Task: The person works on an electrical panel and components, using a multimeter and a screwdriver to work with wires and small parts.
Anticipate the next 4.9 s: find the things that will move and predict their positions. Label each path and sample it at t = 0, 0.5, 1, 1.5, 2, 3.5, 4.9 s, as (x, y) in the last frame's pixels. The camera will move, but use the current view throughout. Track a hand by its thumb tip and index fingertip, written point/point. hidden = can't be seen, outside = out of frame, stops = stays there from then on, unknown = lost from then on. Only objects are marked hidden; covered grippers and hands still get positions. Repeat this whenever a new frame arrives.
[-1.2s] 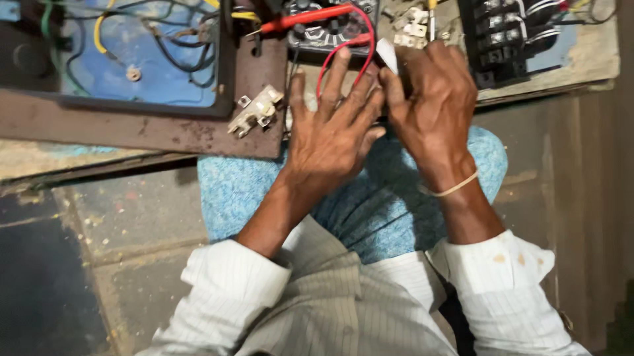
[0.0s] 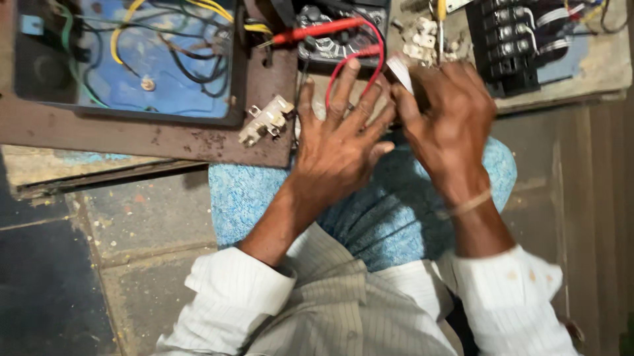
laminated metal core piece: (420, 99) (422, 99) (419, 88) (425, 97) (418, 78) (426, 95) (417, 85)
left hand: (391, 149)/(392, 104) (387, 150)/(390, 116) (387, 157)/(395, 125) (388, 153)/(395, 119) (386, 157)/(390, 130) (388, 150)/(394, 113) (387, 153)/(389, 122)
right hand: (397, 86)/(411, 69) (404, 86)/(419, 75) (400, 78)/(418, 70) (402, 84)/(417, 75) (401, 74)/(415, 67) (404, 74)/(422, 76) (401, 79)/(423, 85)

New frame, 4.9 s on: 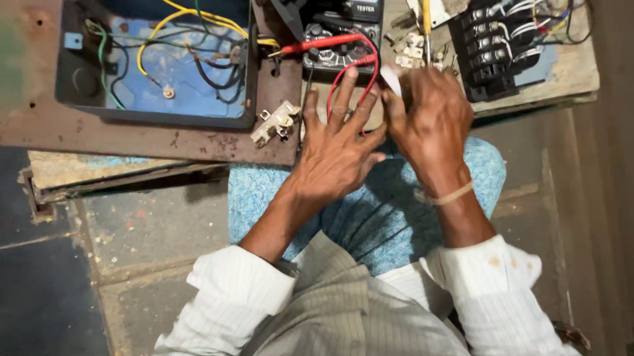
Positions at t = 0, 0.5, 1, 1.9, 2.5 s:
laminated metal core piece: (407, 96) (410, 98) (412, 99) (421, 122) (364, 118)
left hand: (385, 157)/(385, 129) (382, 160)/(375, 141) (382, 156)/(387, 122) (393, 139)/(383, 82) (350, 106)/(362, 90)
right hand: (393, 91)/(412, 95) (388, 84)/(405, 86) (387, 91)/(407, 91) (439, 118)/(411, 116) (417, 104)/(423, 95)

